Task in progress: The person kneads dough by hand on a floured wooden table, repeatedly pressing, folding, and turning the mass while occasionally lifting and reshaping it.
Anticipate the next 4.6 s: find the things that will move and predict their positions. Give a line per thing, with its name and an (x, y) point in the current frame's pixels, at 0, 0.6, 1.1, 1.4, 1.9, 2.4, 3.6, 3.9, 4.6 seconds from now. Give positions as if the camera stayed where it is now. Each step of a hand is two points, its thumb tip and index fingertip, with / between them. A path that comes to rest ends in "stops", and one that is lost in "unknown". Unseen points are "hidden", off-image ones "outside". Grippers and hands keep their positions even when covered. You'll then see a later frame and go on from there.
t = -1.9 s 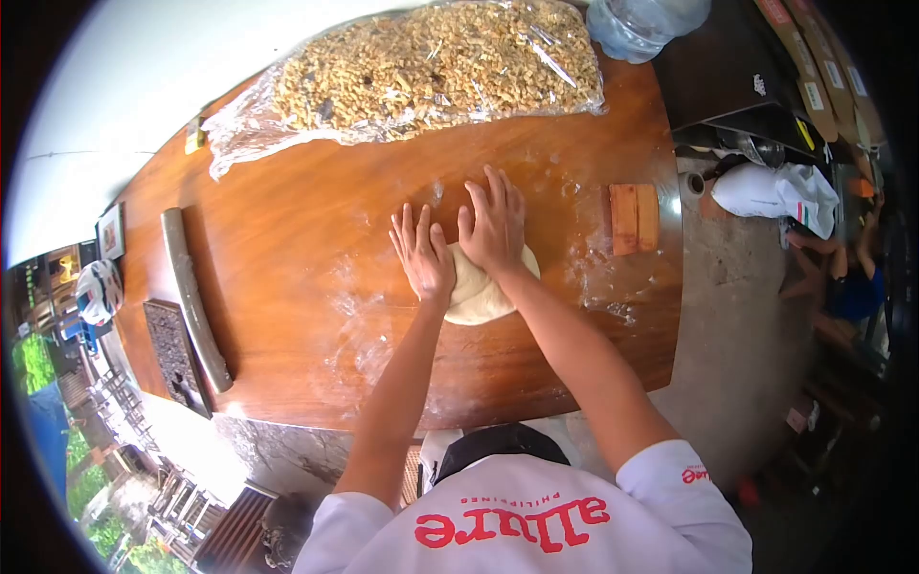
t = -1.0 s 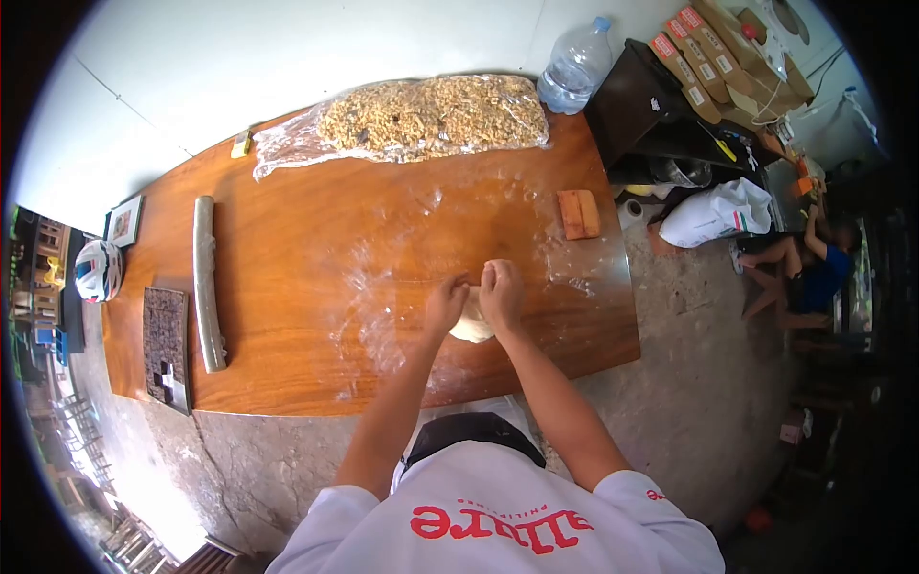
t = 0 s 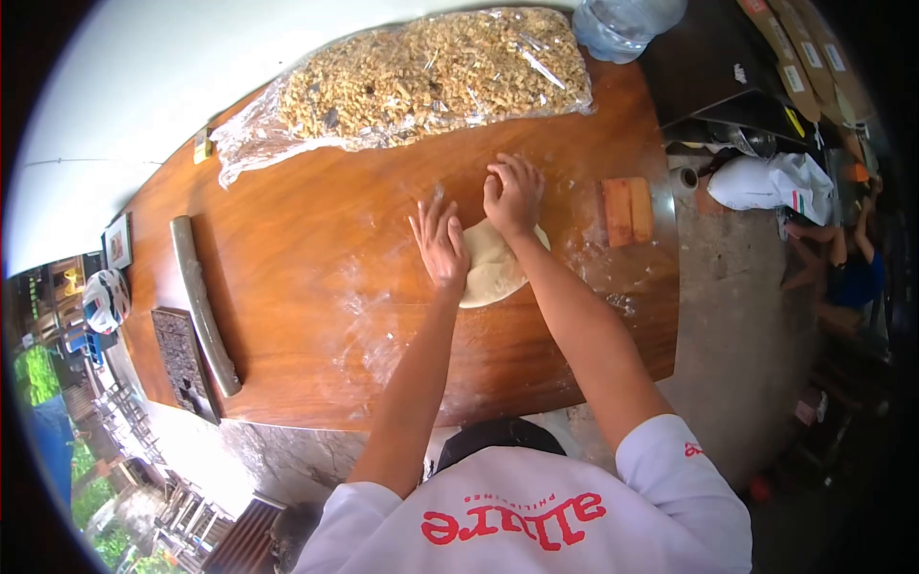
pale dough ball: (495, 264) (490, 333) (503, 379) (507, 333) (515, 263) (501, 324) (475, 262) (490, 293) (475, 371)
left hand: (453, 219)/(448, 202) (449, 286)/(460, 284) (492, 373)/(493, 348) (500, 306)/(501, 276) (494, 227)/(489, 204) (486, 287)/(477, 264) (450, 192)/(437, 174) (462, 297)/(460, 278) (472, 353)/(474, 334)
right hand: (493, 177)/(494, 163) (485, 350)/(484, 339) (499, 383)/(503, 354) (508, 313)/(511, 283) (517, 169)/(516, 157) (475, 362)/(471, 338) (481, 190)/(484, 168) (525, 211)/(519, 200) (475, 351)/(477, 332)

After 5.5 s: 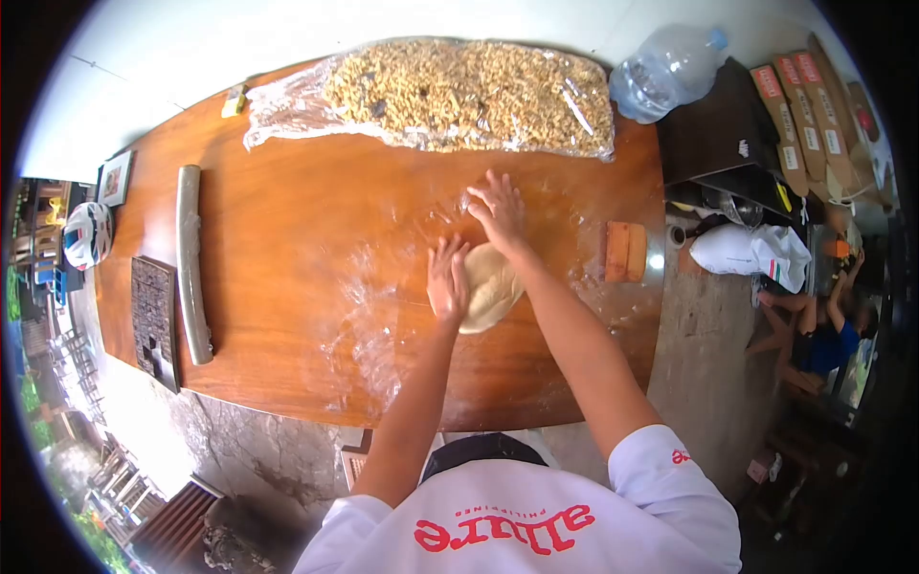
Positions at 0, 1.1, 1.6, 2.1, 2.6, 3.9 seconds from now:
pale dough ball: (484, 287) (487, 374) (505, 277) (491, 330) (488, 373) (501, 334)
left hand: (460, 255)/(463, 240) (487, 371)/(491, 347) (488, 212)/(482, 195) (465, 326)/(465, 318) (490, 350)/(479, 345) (472, 292)/(467, 287)
right hand: (474, 201)/(480, 179) (489, 374)/(497, 348) (525, 208)/(534, 189) (497, 311)/(508, 286) (500, 353)/(507, 336) (489, 340)/(501, 312)

